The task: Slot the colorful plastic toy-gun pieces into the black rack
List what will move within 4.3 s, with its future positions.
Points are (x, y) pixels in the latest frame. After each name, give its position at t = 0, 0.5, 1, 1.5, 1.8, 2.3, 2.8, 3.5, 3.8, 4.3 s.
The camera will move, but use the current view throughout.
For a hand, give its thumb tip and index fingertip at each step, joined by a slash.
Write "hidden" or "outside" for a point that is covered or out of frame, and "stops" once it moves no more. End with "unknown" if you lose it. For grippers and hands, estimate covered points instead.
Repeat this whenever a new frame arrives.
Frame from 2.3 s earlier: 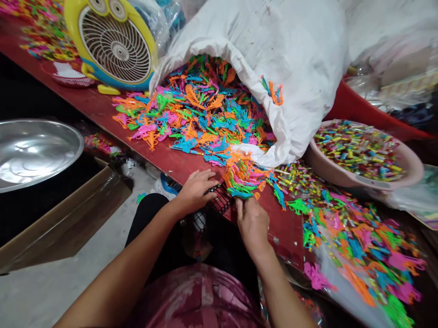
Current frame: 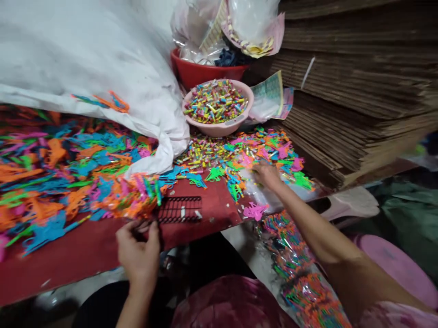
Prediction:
black plastic rack: (171, 210) (166, 211) (170, 205) (165, 209) (163, 210) (162, 211) (158, 215) (157, 215) (158, 215) (167, 205)
green and orange toy-gun bunch: hidden (211, 175) (210, 183) (183, 199) (176, 192) (183, 193) (177, 192) (175, 197) (171, 198) (170, 195)
left hand: (155, 221)/(138, 222) (131, 224)/(101, 214) (146, 225)/(131, 211) (149, 225)/(123, 216) (149, 225)/(124, 215) (149, 225)/(124, 216) (150, 226)/(124, 215) (149, 226)/(123, 216) (149, 225)/(123, 216) (148, 226)/(130, 216)
right hand: (258, 172)/(255, 170) (216, 188)/(205, 184) (219, 186)/(221, 189) (175, 208)/(176, 204) (174, 206)/(179, 203) (179, 209)/(183, 210) (169, 208)/(176, 208) (167, 211)/(170, 209) stops

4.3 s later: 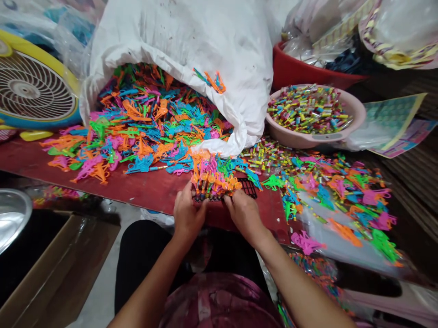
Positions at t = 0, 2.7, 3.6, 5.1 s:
black plastic rack: (226, 190) (212, 201) (195, 208) (193, 208)
blue, green and orange toy-gun bunch: hidden (249, 182) (225, 198) (219, 188)
left hand: (206, 199)/(195, 184) (201, 194)/(188, 178) (187, 192)/(188, 182) (183, 194)/(182, 176)
right hand: (227, 196)/(225, 196) (244, 186)/(239, 183) (214, 201)/(213, 199) (209, 197)/(214, 205)

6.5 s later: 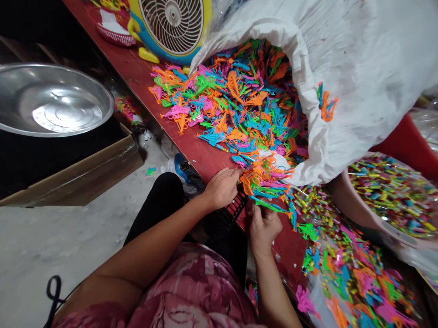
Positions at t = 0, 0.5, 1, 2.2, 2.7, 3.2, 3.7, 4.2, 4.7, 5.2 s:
black plastic rack: (237, 202) (236, 204) (236, 203) (234, 207) (243, 207) (254, 208) (248, 202) (247, 209) (270, 222) (272, 212)
left hand: (234, 186)/(244, 171) (235, 187)/(245, 171) (234, 187)/(244, 171) (234, 186)/(244, 172) (273, 210)/(273, 201) (275, 201)/(272, 200) (242, 188)/(235, 172) (241, 208)/(232, 197) (274, 250)/(258, 229) (285, 259)/(269, 222)
right hand: (255, 205)/(254, 209) (258, 202)/(257, 204) (257, 203)/(256, 203) (253, 202)/(251, 210) (256, 203)/(251, 207) (252, 198)/(248, 202) (263, 223)/(263, 212) (339, 312)/(335, 299) outside (361, 301)/(364, 293)

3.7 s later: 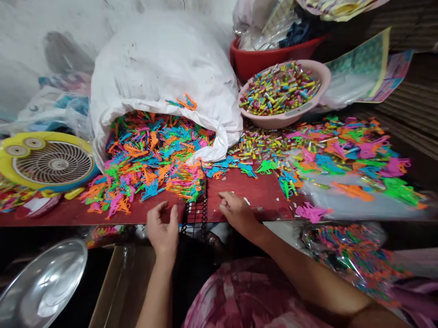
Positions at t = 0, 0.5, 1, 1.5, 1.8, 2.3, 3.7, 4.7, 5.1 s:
black plastic rack: (196, 206) (210, 207) (229, 197) (232, 187) (232, 187) (232, 187) (228, 187) (230, 189) (232, 190)
orange and blue toy-gun bunch: hidden hidden hidden (341, 170) (319, 162) (265, 183) (256, 180) (249, 177) (263, 185)
left hand: (176, 207)/(167, 201) (200, 213)/(195, 211) (236, 216)/(226, 211) (249, 212)/(232, 196) (247, 210)/(236, 202) (259, 211)/(248, 201) (215, 193)/(205, 183) (218, 199)/(207, 189) (218, 199)/(206, 189)
right hand: (224, 204)/(217, 198) (319, 200)/(312, 194) (378, 183)/(374, 176) (346, 168)/(344, 160) (318, 161)/(317, 142) (269, 180)/(270, 167) (244, 190)/(245, 190) (245, 190)/(248, 189) (247, 192)/(249, 189)

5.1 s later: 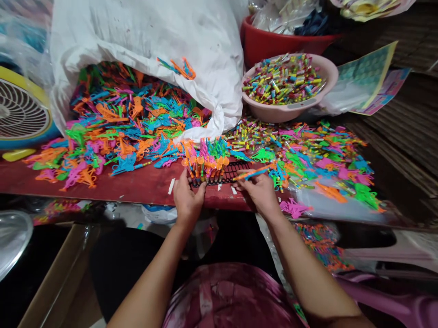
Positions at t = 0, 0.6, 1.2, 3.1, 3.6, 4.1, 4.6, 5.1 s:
black plastic rack: (219, 176) (216, 176) (221, 175) (212, 179) (201, 187) (195, 191) stops
orange and blue toy-gun bunch: (254, 173) (234, 167) (228, 164) hidden hidden hidden hidden hidden
green toy-gun piece: hidden hidden hidden (302, 154) (311, 146) (286, 151) (256, 158) (219, 166)
left hand: (204, 182)/(192, 170) (204, 183)/(189, 168) (203, 184)/(189, 168) (204, 186)/(185, 167) (186, 183)/(180, 188) (179, 187)/(177, 178) (180, 186)/(177, 185) (182, 182)/(178, 187)
right hand: (237, 178)/(238, 176) (224, 176)/(229, 182) (224, 179)/(227, 183) (307, 144)/(297, 139) (315, 134)/(308, 132) unknown

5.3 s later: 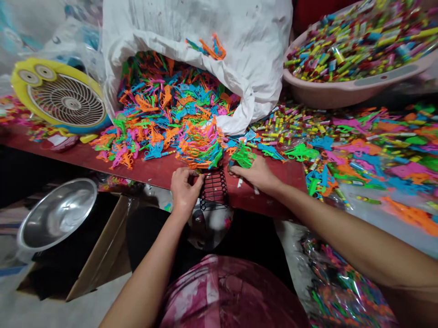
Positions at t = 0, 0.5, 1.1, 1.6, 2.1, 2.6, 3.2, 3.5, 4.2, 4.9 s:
black plastic rack: (213, 187) (217, 186) (231, 171) (231, 171) (231, 172) (234, 173) (233, 185) (217, 188) (211, 187) (211, 188)
green toy-gun piece: (242, 157) (270, 162) stops
orange and blue toy-gun bunch: hidden hidden hidden hidden hidden (255, 170) (269, 167) (263, 177) (239, 185) (236, 180)
left hand: (202, 175)/(197, 179) (204, 177)/(201, 179) (219, 181)/(219, 178) (221, 175)/(207, 160) (222, 177)/(209, 161) (224, 176)/(212, 163) (218, 179)/(213, 169) (206, 181)/(211, 171) (205, 182)/(211, 160) (204, 181)/(209, 159)
right hand: (231, 168)/(233, 168) (255, 163)/(243, 164) (241, 178)/(238, 175) (225, 175)/(225, 177) (226, 176)/(225, 179) (240, 181)/(238, 180) (263, 176)/(259, 172) (260, 183)/(257, 178) (230, 190)/(229, 185) (227, 189)/(231, 184)

